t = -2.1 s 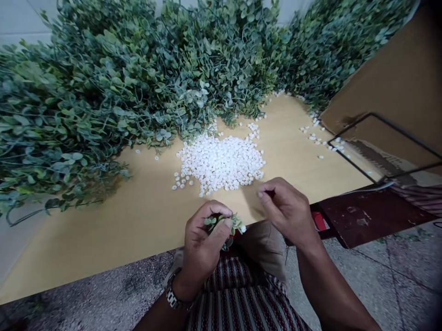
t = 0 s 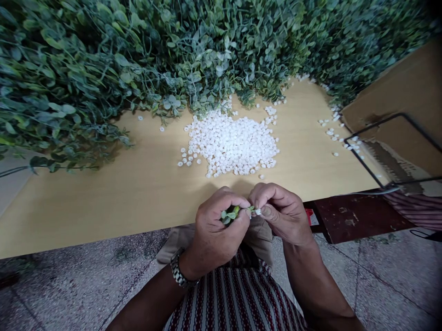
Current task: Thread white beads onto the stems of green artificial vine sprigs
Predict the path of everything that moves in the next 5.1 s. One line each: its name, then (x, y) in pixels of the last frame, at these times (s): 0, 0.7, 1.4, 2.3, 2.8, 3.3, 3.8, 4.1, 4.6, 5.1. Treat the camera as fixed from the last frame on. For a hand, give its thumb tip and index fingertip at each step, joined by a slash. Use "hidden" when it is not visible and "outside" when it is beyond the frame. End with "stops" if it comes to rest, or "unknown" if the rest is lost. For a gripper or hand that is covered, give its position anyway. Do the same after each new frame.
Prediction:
green artificial vine sprig: (235, 213) (233, 215) (235, 218) (236, 214) (238, 213) (235, 215) (231, 212) (229, 216) (229, 218) (230, 221)
right hand: (260, 209)/(260, 212) (256, 209)/(255, 212) (252, 210)/(252, 214) (247, 208)/(251, 212) (257, 211)/(258, 215) (259, 213)/(261, 219) (257, 210)/(258, 214) (256, 215)/(258, 217) (255, 217)/(257, 218) (254, 218)/(256, 215)

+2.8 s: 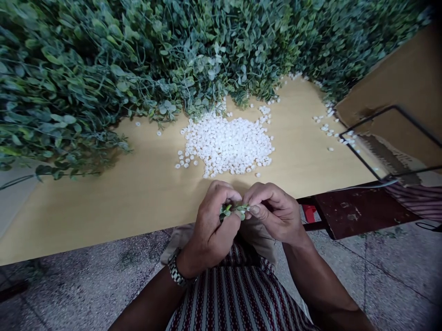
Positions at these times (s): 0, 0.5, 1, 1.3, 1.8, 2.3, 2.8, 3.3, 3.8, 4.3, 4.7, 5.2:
green artificial vine sprig: (233, 211) (231, 213) (227, 210) (225, 214) (225, 216) (227, 219) (228, 213) (228, 215) (229, 218) (227, 215) stops
small white bead: (249, 209) (249, 208) (250, 207) (248, 210) (248, 211) (249, 210) (249, 210) (251, 220) (249, 225) (246, 216) (246, 217) (245, 209)
left hand: (235, 210)/(243, 211) (245, 210)/(246, 218) (241, 208)/(245, 214) (243, 211)/(250, 216) (241, 212)/(251, 216) (240, 213)/(250, 218) (239, 211)/(244, 222) (244, 218)/(248, 230) (246, 220)/(249, 232) (244, 213)/(246, 226) (244, 213)/(248, 228) (242, 212)/(246, 212)
right hand: (252, 208)/(252, 211) (254, 210)/(255, 215) (252, 207)/(253, 211) (252, 212)/(252, 214) (250, 214)/(252, 214) (250, 215)/(251, 211) (250, 214)/(251, 212) (250, 224)/(253, 220) (250, 228)/(254, 226) (247, 219)/(251, 220) (245, 220)/(250, 220) (249, 212)/(251, 212)

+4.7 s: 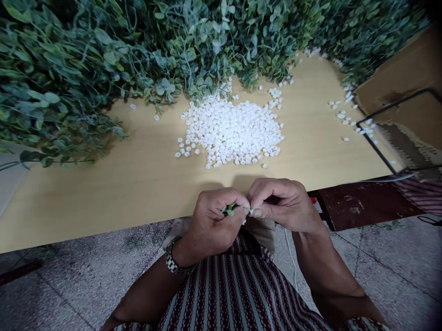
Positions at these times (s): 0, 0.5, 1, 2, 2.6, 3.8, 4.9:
green artificial vine sprig: (231, 210) (233, 207) (245, 211) (255, 202) (261, 220) stops
small white bead: hidden hidden hidden (274, 170) (271, 202) (266, 205) (262, 202)
left hand: (249, 207)/(253, 223) (246, 206)/(252, 206) (258, 214)/(263, 199) (252, 195)/(259, 197) (259, 202)/(266, 210) (258, 201)/(264, 214) (253, 200)/(261, 212)
right hand: (250, 214)/(256, 215) (254, 206)/(257, 206) (260, 209)/(260, 215) (272, 170)/(268, 173) (270, 199)/(269, 199) (266, 202)/(263, 206) (264, 200)/(262, 203)

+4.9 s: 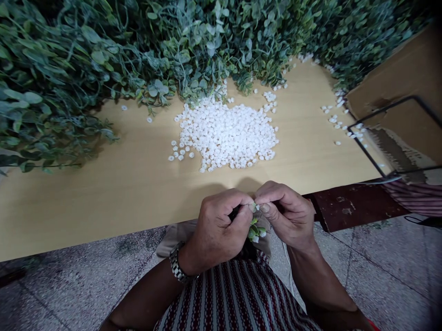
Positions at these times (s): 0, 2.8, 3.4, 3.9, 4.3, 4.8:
green artificial vine sprig: hidden (119, 220) (198, 205) (192, 219) (201, 228) (202, 202)
left hand: (248, 206)/(256, 219) (105, 238)/(117, 227) (179, 219)/(195, 216) (172, 234)/(184, 232) (189, 234)/(204, 201) (202, 205)/(211, 202)

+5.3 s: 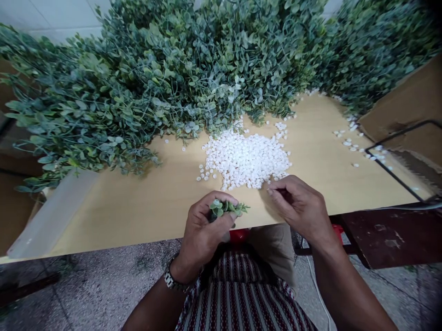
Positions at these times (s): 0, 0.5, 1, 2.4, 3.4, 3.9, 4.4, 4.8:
green artificial vine sprig: (227, 209) (238, 214) (234, 216) (234, 220) stops
small white bead: (270, 191) (261, 214) (264, 217) (256, 222) (258, 223) (259, 224) (260, 229) (261, 230)
left hand: (236, 212)/(236, 209) (259, 222)/(250, 213) (252, 214)/(247, 211) (247, 223)/(247, 217) (254, 227)/(252, 223) (252, 222)/(250, 224) stops
right hand: (272, 193)/(269, 194) (261, 215)/(262, 215) (265, 216)/(265, 218) (257, 221)/(256, 221) (258, 237)/(253, 237) (261, 226)/(260, 226) (263, 231)/(266, 230) (262, 232)/(265, 230)

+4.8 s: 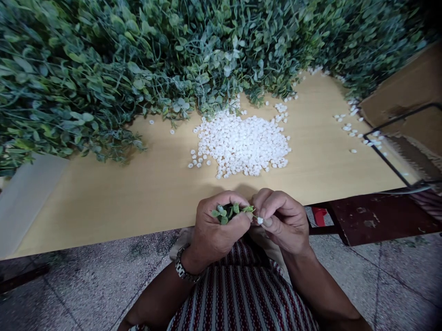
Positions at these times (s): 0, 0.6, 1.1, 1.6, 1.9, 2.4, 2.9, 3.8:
small white bead: (260, 221) (258, 220) (257, 214) (254, 215) (253, 206) (255, 214) (258, 222) (260, 228)
small white bead: hidden hidden hidden hidden hidden (262, 204) (259, 214) (260, 218)
left hand: (250, 215)/(249, 217) (253, 215)/(253, 219) (256, 212)/(254, 214) (247, 207)/(251, 211) (244, 201)/(245, 204) (245, 207)/(249, 211) (250, 215)/(247, 218) (260, 217)/(255, 229)
right hand: (261, 222)/(265, 221) (261, 222)/(262, 221) (259, 215)/(260, 216) (274, 207)/(269, 206) (273, 167)/(268, 169) (264, 203)/(262, 206) (258, 214)/(256, 214) (260, 219)/(258, 220)

